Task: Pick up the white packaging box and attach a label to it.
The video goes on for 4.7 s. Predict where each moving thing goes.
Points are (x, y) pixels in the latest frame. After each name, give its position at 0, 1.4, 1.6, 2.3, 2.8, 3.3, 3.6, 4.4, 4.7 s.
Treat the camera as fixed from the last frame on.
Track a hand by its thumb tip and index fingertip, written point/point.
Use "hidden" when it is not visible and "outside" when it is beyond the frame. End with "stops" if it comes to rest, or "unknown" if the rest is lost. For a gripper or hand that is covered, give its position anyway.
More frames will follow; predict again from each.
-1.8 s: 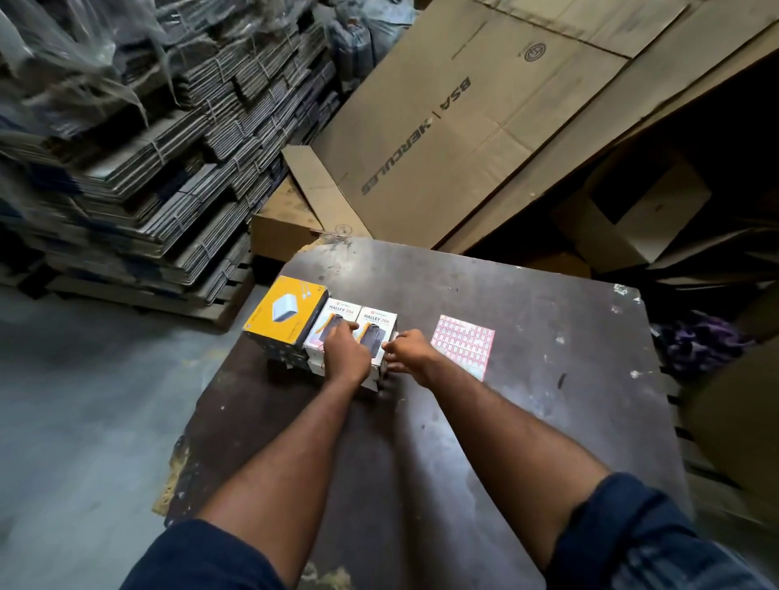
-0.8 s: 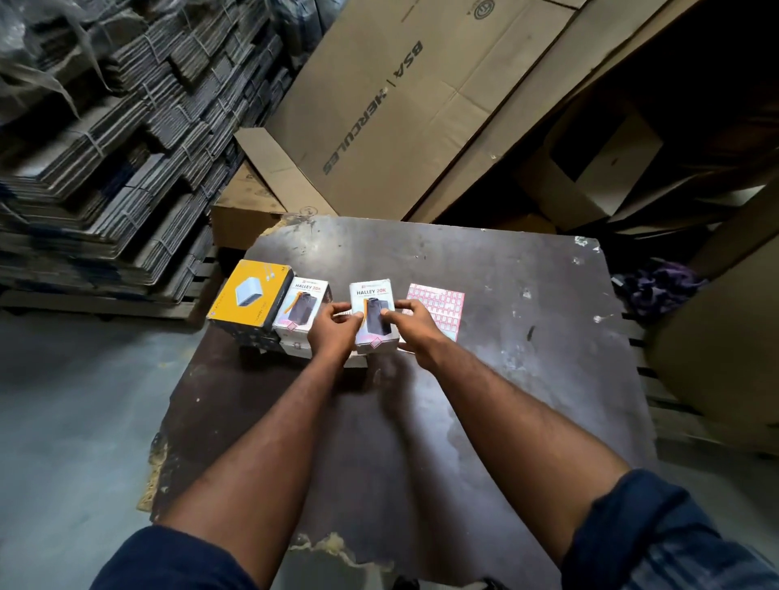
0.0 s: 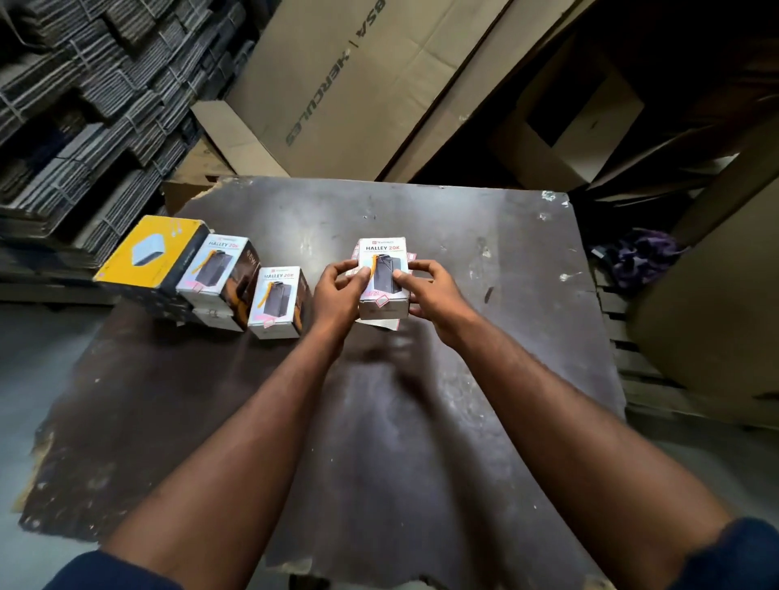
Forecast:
white Halley charger box: (383, 276) (382, 272) (382, 272) (361, 278) (356, 282) (357, 282) (359, 283) (364, 285) (372, 289)
small pink sticker label: (381, 300) (381, 300) (381, 300) (381, 300) (381, 300) (362, 295) (366, 299) (370, 300) (377, 300)
left hand: (368, 269)/(361, 264) (364, 268)/(366, 264) (362, 271)/(364, 267) (347, 278)/(344, 265) (348, 277)/(339, 262) (342, 274)/(328, 268) (345, 276)/(331, 269) (347, 277)/(333, 269) (355, 279)/(344, 273)
right hand: (395, 275)/(404, 268) (396, 278)/(398, 261) (395, 278)/(399, 261) (377, 280)/(385, 270) (376, 293)/(369, 284) (362, 312)/(365, 297) (364, 304)/(370, 298) (371, 303)/(374, 302) (381, 303)/(381, 306)

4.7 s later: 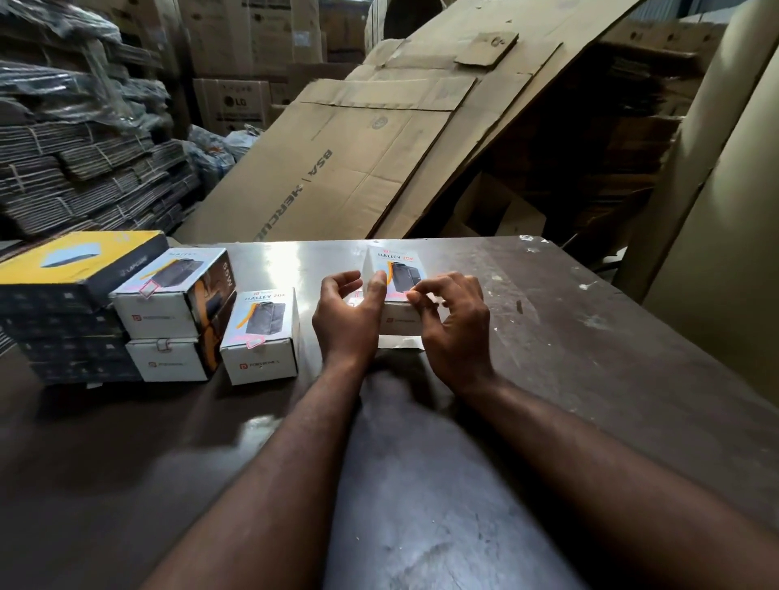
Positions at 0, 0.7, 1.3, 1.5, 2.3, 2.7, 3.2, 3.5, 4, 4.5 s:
white Halley charger box: (397, 288) (380, 289) (367, 282) (361, 280) (363, 284) (363, 286) (369, 279) (371, 275) (379, 288) (378, 278)
small pink sticker label: (409, 293) (401, 289) (378, 295) (372, 289) (368, 287) (370, 287) (373, 282) (373, 283) (382, 290) (384, 290)
left hand: (377, 271)/(357, 276) (354, 270)/(340, 277) (349, 263)/(332, 274) (342, 259)/(324, 271) (340, 260)/(330, 275) (338, 262)/(329, 275) (346, 258)/(340, 269) (346, 256)/(341, 266) (355, 262)/(349, 276) (384, 273)/(366, 265)
right hand: (417, 293)/(418, 296) (408, 285)/(407, 275) (382, 296)/(384, 290) (374, 287)/(377, 284) (371, 282)/(371, 282) (368, 288)/(371, 284) (368, 286)/(376, 265) (371, 283)/(382, 249) (389, 259)/(387, 259) (391, 297)/(393, 252)

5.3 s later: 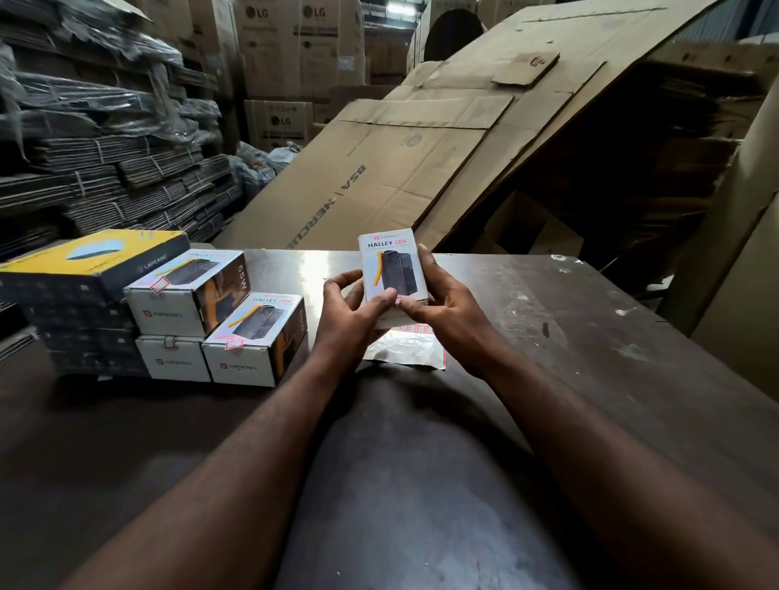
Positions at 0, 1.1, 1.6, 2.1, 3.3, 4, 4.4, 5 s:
white Halley charger box: (393, 275) (396, 286) (397, 284) (401, 276) (400, 301) (410, 305) (407, 308) (393, 301)
small pink sticker label: hidden hidden hidden hidden (394, 259) (412, 264) (415, 259) (404, 242)
left hand: (391, 291)/(364, 275) (380, 280)/(368, 278) (390, 293)/(370, 277) (384, 289)/(364, 274) (394, 296)/(369, 256) (408, 302)/(385, 254) (410, 299)/(405, 248) (391, 264)/(391, 242)
right hand: (403, 304)/(409, 249) (409, 293)/(411, 255) (420, 278)/(401, 272) (392, 286)/(427, 272) (407, 279)/(408, 238) (418, 262)/(411, 260) (418, 256)/(419, 258) (412, 229)/(414, 234)

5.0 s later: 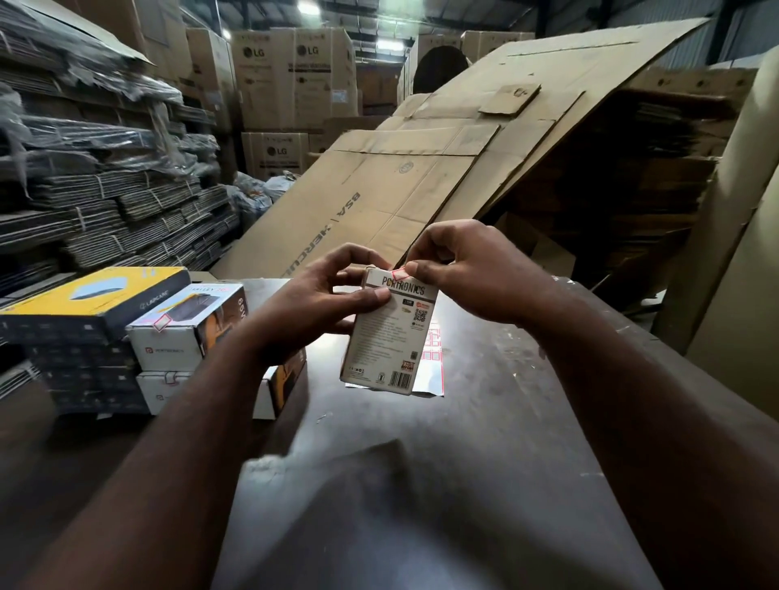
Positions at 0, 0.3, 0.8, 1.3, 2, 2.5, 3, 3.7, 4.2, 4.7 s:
white Halley charger box: (389, 331) (388, 321) (388, 305) (379, 322) (381, 325) (388, 327) (394, 298) (394, 295) stops
small pink sticker label: (398, 274) (400, 263) (401, 249) (409, 275) (408, 278) (410, 277) (404, 238) (404, 232) stops
left hand: (386, 296)/(386, 273) (385, 285)/(387, 262) (383, 269)/(386, 247) (389, 284)/(397, 262) (391, 287)/(397, 264) (391, 289)/(396, 265) (385, 261)/(385, 234) (386, 256)/(385, 229) (385, 254)/(382, 232) (390, 254)/(376, 238)
right hand: (406, 261)/(408, 266) (400, 260)/(408, 247) (407, 242)/(411, 242) (415, 270)/(415, 273) (410, 271)/(413, 270) (403, 275)/(419, 252) (421, 212)/(404, 244) (406, 232)/(407, 231) stops

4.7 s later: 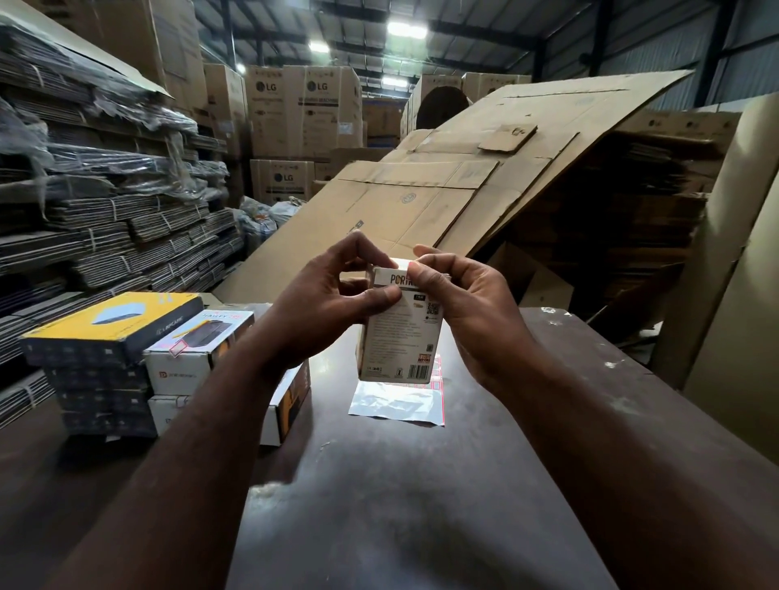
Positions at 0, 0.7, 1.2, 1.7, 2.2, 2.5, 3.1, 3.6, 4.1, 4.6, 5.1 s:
white Halley charger box: (400, 324) (412, 332) (411, 333) (406, 306) (427, 303) (403, 295) (421, 292) (411, 305) (408, 313) (416, 322) (432, 302)
small pink sticker label: (413, 269) (431, 305) (427, 285) (408, 252) (424, 249) (409, 266) (425, 273) (408, 270) (408, 270) hidden hidden
left hand: (398, 290)/(385, 275) (414, 321)/(404, 295) (405, 298)/(400, 272) (412, 242)/(401, 244) (403, 252)/(422, 237) (406, 243)/(403, 218) (394, 259)/(419, 222) (403, 284)/(385, 219) (388, 296)/(366, 236) (403, 286)/(371, 268) (423, 291)/(412, 301)
right hand: (414, 271)/(412, 274) (431, 304)/(410, 296) (438, 256)/(409, 291) (412, 251)/(437, 230) (413, 241)/(439, 238) (413, 278)/(426, 238) (429, 253)/(432, 248) (422, 261)/(435, 240) (435, 291)/(436, 255) (388, 318)/(394, 299) (443, 280)/(439, 284)

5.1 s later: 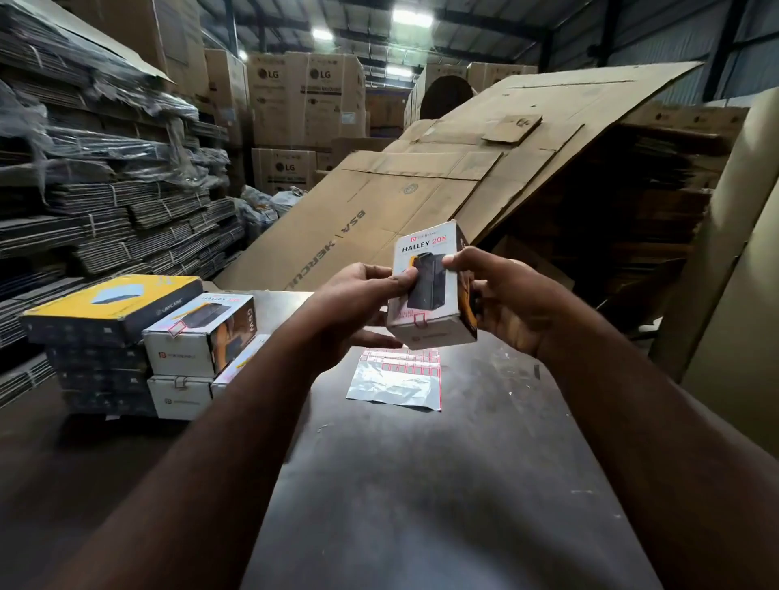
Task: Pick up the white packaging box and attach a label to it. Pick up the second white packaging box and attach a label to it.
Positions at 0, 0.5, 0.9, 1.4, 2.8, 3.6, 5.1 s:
white Halley charger box: (431, 286) (482, 326) (533, 361) (561, 377) (541, 380) stops
white Halley charger box: (239, 367) (239, 367) (239, 367) (239, 367) (283, 371) (324, 354) (338, 344)
left hand: (422, 275)/(411, 285) (486, 346)/(471, 323) (515, 368)/(511, 363) (559, 369)/(527, 382) (231, 382)/(257, 346) (292, 353)/(276, 337) (314, 352)/(314, 359)
right hand: (442, 264)/(438, 269) (498, 301)/(480, 312) (546, 332)/(541, 351) (567, 361)/(563, 363) (270, 418)/(278, 358) (332, 388)/(328, 349) (336, 366)/(338, 361)

